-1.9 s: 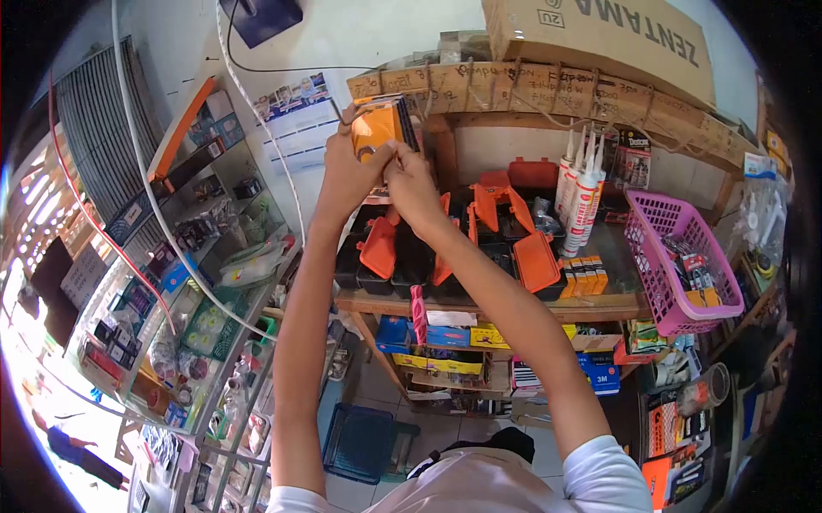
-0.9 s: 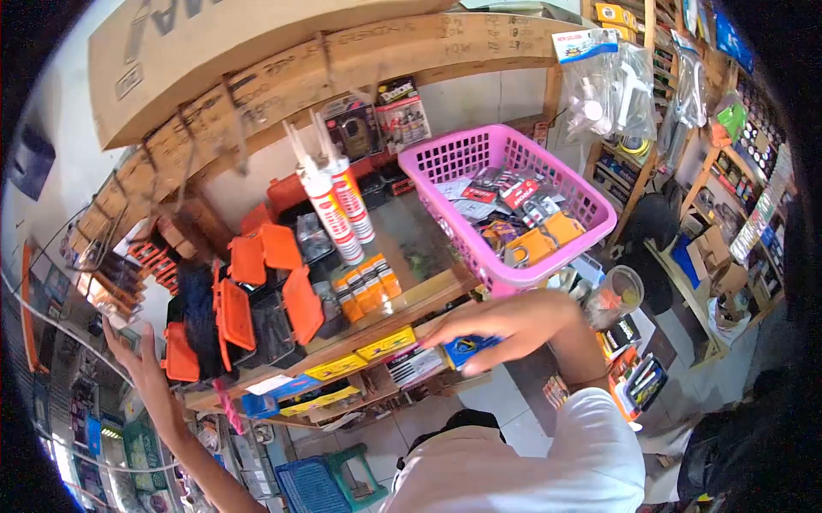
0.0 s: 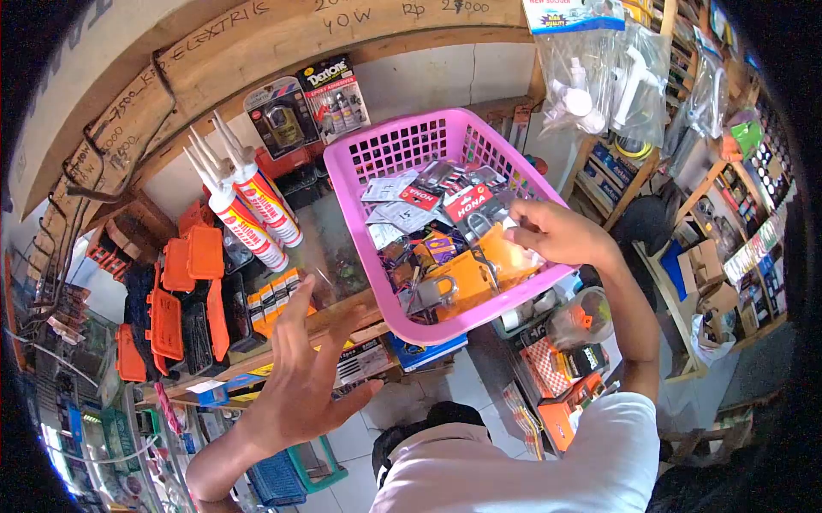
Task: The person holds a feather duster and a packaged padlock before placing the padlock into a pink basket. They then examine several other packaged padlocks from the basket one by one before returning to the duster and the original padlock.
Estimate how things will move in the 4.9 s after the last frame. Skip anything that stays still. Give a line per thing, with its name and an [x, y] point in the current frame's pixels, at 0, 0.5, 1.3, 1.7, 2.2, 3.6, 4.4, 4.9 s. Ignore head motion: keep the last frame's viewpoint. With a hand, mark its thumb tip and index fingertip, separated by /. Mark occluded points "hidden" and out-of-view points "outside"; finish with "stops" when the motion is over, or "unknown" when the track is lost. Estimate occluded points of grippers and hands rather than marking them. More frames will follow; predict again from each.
padlock in orange card pack: [509, 254] [503, 187] [389, 435] [335, 462] [240, 499] [143, 457] [145, 449] [149, 442]
black feather duster with pink handle: [141, 327] [141, 327] [141, 327] [141, 327] [141, 327] [222, 473] [220, 459] [222, 450]
left hand: [370, 383]/[356, 308] [367, 401]/[351, 326] [393, 460]/[399, 423] [325, 477]/[348, 442] [224, 508]/[242, 491] [138, 473]/[133, 446] [141, 464]/[140, 439] [143, 455]/[144, 433]
right hand: [509, 237]/[518, 233] [525, 152]/[527, 152] [378, 417]/[376, 407] [290, 433]/[290, 430] [168, 417]/[174, 413] [262, 474]/[273, 474] [260, 470]/[272, 470] [261, 457]/[273, 457]

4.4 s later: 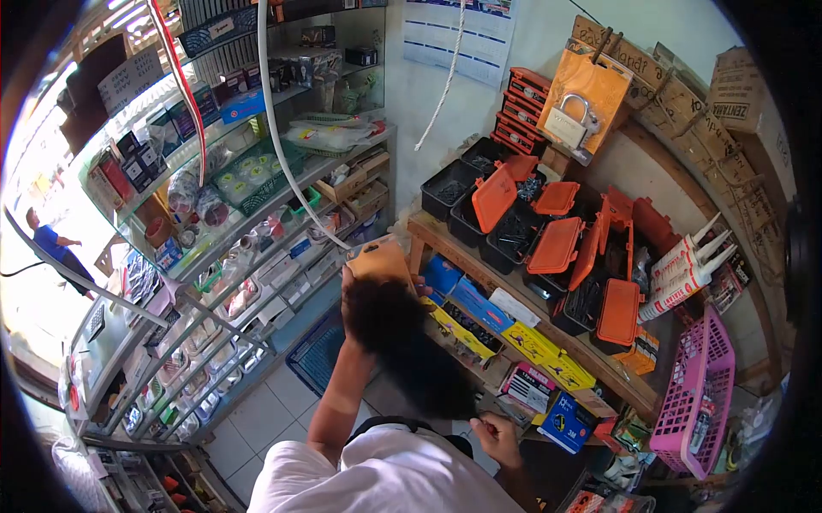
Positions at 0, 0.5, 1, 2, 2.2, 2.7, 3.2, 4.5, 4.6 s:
padlock in orange card pack: [380, 265] [401, 270] [410, 303] [400, 318] [409, 285] [395, 281] [398, 287] [395, 300] [390, 308]
black feather duster with pink handle: [414, 353] [423, 348] [440, 340] [448, 334] [428, 359] [419, 364] [415, 373] [420, 378] [446, 348]
left hand: [346, 267]/[398, 255] [370, 267]/[414, 259] [381, 279]/[421, 274] [395, 288]/[433, 275] [381, 276]/[420, 273] [368, 274]/[416, 270] [383, 282]/[414, 290] [361, 291]/[405, 281] [364, 296]/[405, 287]
right hand: [476, 418]/[480, 426] [492, 410]/[497, 419] [503, 406]/[508, 416] [502, 410]/[508, 422] [496, 418]/[503, 430] [494, 419]/[500, 432] [492, 422]/[492, 432] [485, 434]/[488, 445] [489, 433]/[494, 446]

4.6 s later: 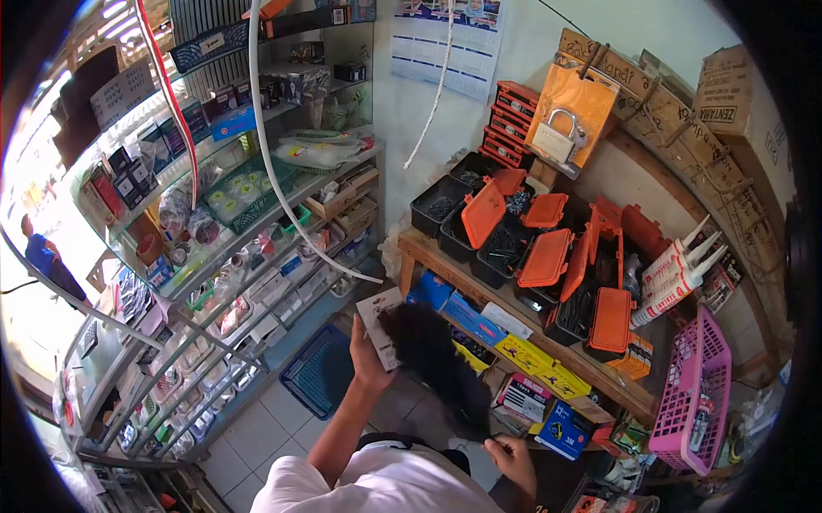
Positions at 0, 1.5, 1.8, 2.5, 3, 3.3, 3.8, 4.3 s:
padlock in orange card pack: [383, 326] [394, 324] [390, 304] [374, 327] [363, 346] [365, 344] [428, 302] [548, 122]
black feather duster with pink handle: [439, 363] [445, 341] [414, 359] [509, 261] [518, 228] [519, 229] [530, 213] [530, 213]
left hand: [356, 315]/[397, 304] [373, 311]/[405, 300] [375, 305]/[401, 293] [343, 314]/[379, 299] [333, 335]/[366, 319] [335, 334]/[369, 319] [400, 295]/[435, 268] [598, 191]/[574, 68]
right hand: [487, 445]/[492, 457] [470, 425]/[469, 438] [468, 430]/[470, 444] [516, 357]/[502, 355] [493, 277]/[503, 278] [499, 291]/[509, 289] [428, 373]/[455, 319] [524, 218]/[526, 172]

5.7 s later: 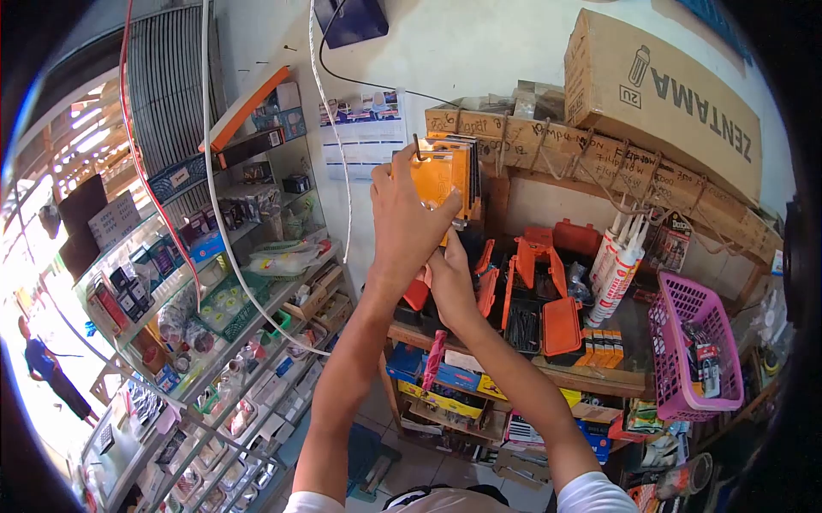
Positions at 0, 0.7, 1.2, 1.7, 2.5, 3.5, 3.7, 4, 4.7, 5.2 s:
padlock in orange card pack: hidden [695, 390] [695, 390] [695, 390] [697, 384] [732, 336] [701, 389] [589, 426] [384, 451] [344, 390]
black feather duster with pink handle: [435, 351] [435, 351] [435, 351] [435, 351] [435, 351] [435, 351] [435, 351] [435, 351] [458, 286] [470, 336]
left hand: [452, 196]/[410, 151] [455, 182]/[418, 156] [399, 211]/[351, 190] [676, 343]/[678, 313] [689, 383]/[684, 372] [725, 332]/[720, 326] [703, 397]/[700, 372] [572, 430]/[587, 407] [337, 451]/[399, 425] [308, 389]/[351, 370]
right hand: [422, 232]/[423, 212] [450, 376]/[459, 344] [621, 445]/[610, 423] [744, 385]/[734, 377] [708, 371]/[712, 373] [740, 344]/[737, 348] [713, 397]/[713, 392] [613, 416]/[609, 406] [426, 335]/[415, 339] [449, 440]/[443, 420]

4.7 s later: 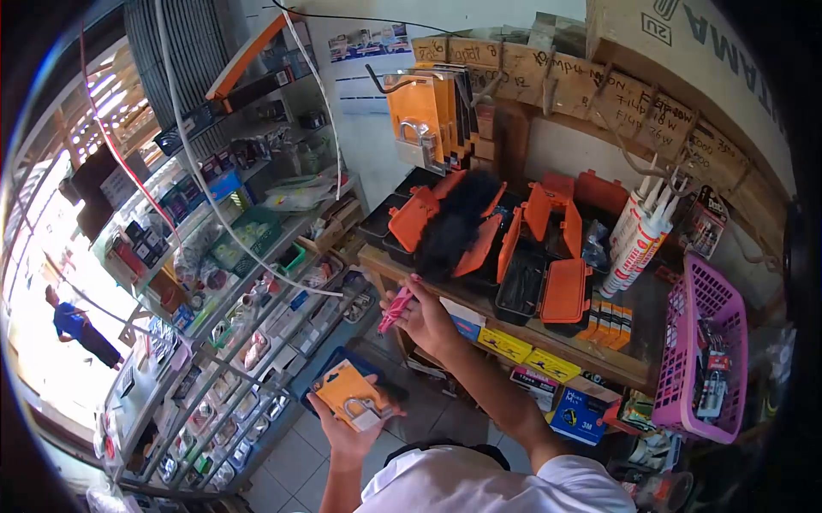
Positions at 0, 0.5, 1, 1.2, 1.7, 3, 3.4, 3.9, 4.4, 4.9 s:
padlock in orange card pack: [353, 398] [328, 330] [339, 324] [339, 330] [350, 335] hidden [359, 313] [337, 316] [331, 323] [333, 327]
black feather duster with pink handle: [451, 231] [469, 289] [401, 354] [400, 349] [401, 343] [390, 362] [380, 375] [384, 374] [394, 384] [425, 375]
left hand: [308, 392]/[369, 374] [293, 327]/[335, 311] [323, 308]/[363, 295] [319, 308]/[359, 297] [334, 311]/[370, 302] [345, 317]/[368, 307] [353, 320]/[371, 307] [329, 328]/[352, 308] [303, 321]/[343, 303] [301, 325]/[336, 303]
right hand: [412, 280]/[402, 284] [422, 396]/[421, 373] [438, 416]/[443, 427] [433, 413]/[440, 423] [434, 405]/[444, 416] [441, 408]/[456, 418] [438, 411]/[454, 419] [440, 426]/[450, 434] [451, 433]/[463, 442] [467, 429]/[481, 441]

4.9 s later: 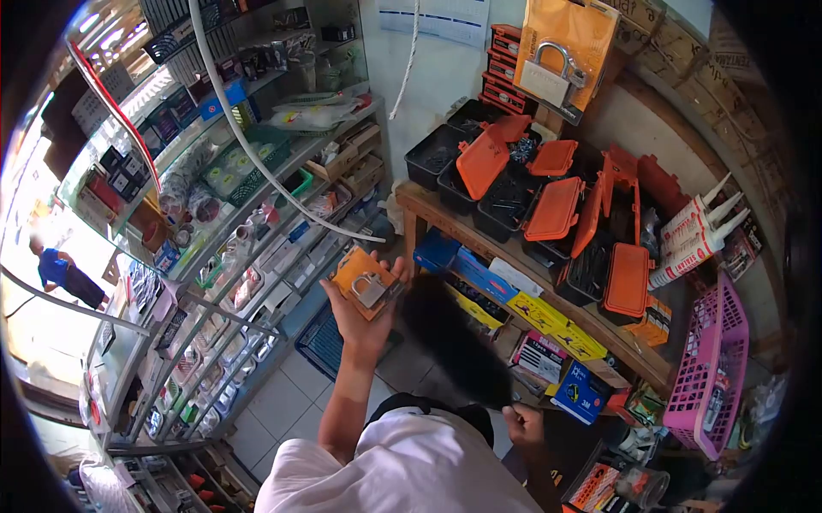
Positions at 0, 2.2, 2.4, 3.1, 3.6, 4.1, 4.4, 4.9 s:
padlock in orange card pack: [365, 283] [400, 316] [399, 315] [390, 312] [387, 292] [403, 296] [410, 299] [396, 308]
black feather duster with pink handle: [457, 341] [452, 321] [438, 338] [465, 313] [420, 345] [419, 351] [421, 353] [424, 335]
left hand: [323, 279]/[371, 253] [395, 294]/[425, 285] [392, 307]/[428, 293] [371, 299]/[396, 293] [361, 293]/[399, 272] [374, 300]/[407, 284] [369, 305]/[410, 285] [364, 299]/[405, 282]
right hand: [503, 410]/[514, 422] [495, 401]/[507, 415] [498, 401]/[511, 415] [506, 397]/[510, 419] [477, 411]/[489, 420] [478, 413]/[488, 427] [481, 408]/[487, 424] [479, 404]/[488, 418]

